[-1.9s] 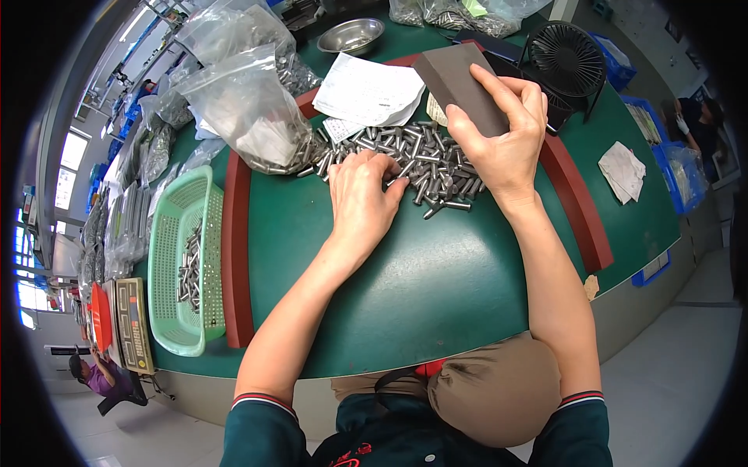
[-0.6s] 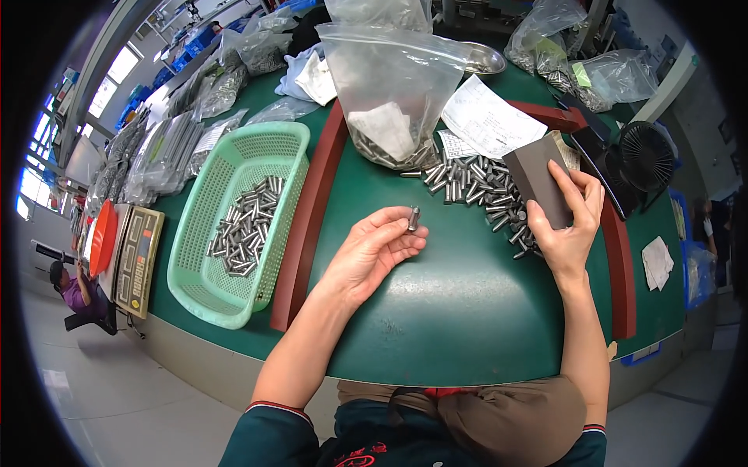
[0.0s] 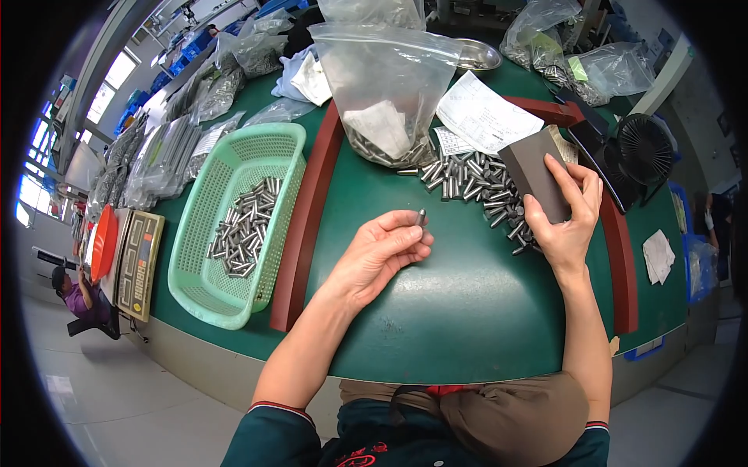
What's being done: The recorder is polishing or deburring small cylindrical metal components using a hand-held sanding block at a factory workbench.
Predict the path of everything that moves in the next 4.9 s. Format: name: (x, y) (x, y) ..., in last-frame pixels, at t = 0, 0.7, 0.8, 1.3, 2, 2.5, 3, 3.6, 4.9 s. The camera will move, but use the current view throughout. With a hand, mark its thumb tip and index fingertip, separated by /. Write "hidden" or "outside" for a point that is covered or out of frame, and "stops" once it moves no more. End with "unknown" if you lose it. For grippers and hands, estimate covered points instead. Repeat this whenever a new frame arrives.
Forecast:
dark gray sanding block: (538, 177) (539, 177) (539, 178) (537, 176) (539, 175) (539, 177) (539, 176) (455, 253) (460, 240)
left hand: (409, 222)/(420, 220) (409, 223)/(431, 226) (411, 225)/(433, 225) (420, 235)/(436, 223) (406, 217)/(414, 220) (390, 210)/(399, 222) (397, 217)/(406, 221) (401, 225)/(411, 215) (414, 231)/(399, 191)
right hand: (532, 201)/(544, 159) (528, 201)/(544, 159) (527, 202)/(544, 159) (527, 201)/(545, 159) (527, 200)/(544, 158) (527, 201)/(544, 159) (526, 203)/(543, 160) (463, 288)/(454, 239) (464, 275)/(465, 221)

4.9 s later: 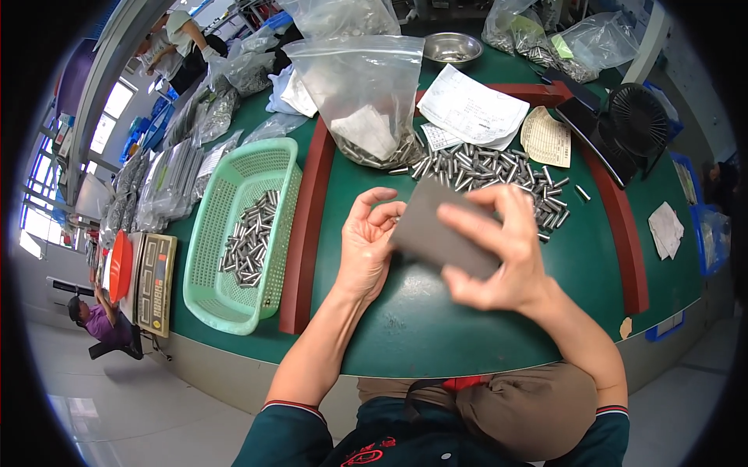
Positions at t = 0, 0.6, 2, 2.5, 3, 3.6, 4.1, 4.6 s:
dark gray sanding block: (446, 231) (468, 195) (483, 188) (431, 241) (454, 204) (464, 187) (467, 197) (496, 165)
small cylindrical metal pin: hidden (408, 224) (407, 220) (414, 226) (421, 232) (421, 242) stops
left hand: (403, 228)/(387, 190) (399, 228)/(394, 192) (395, 226)/(397, 213) (409, 232)/(414, 219) (406, 228)/(417, 221) (405, 225)/(417, 234) (405, 225)/(411, 234) (417, 228)/(417, 242)
right hand: (456, 265)/(447, 212) (463, 246)/(461, 193) (473, 229)/(480, 171) (441, 273)/(433, 220) (449, 255)/(445, 201) (457, 234)/(460, 178) (460, 238)/(463, 180) (491, 200)/(505, 146)

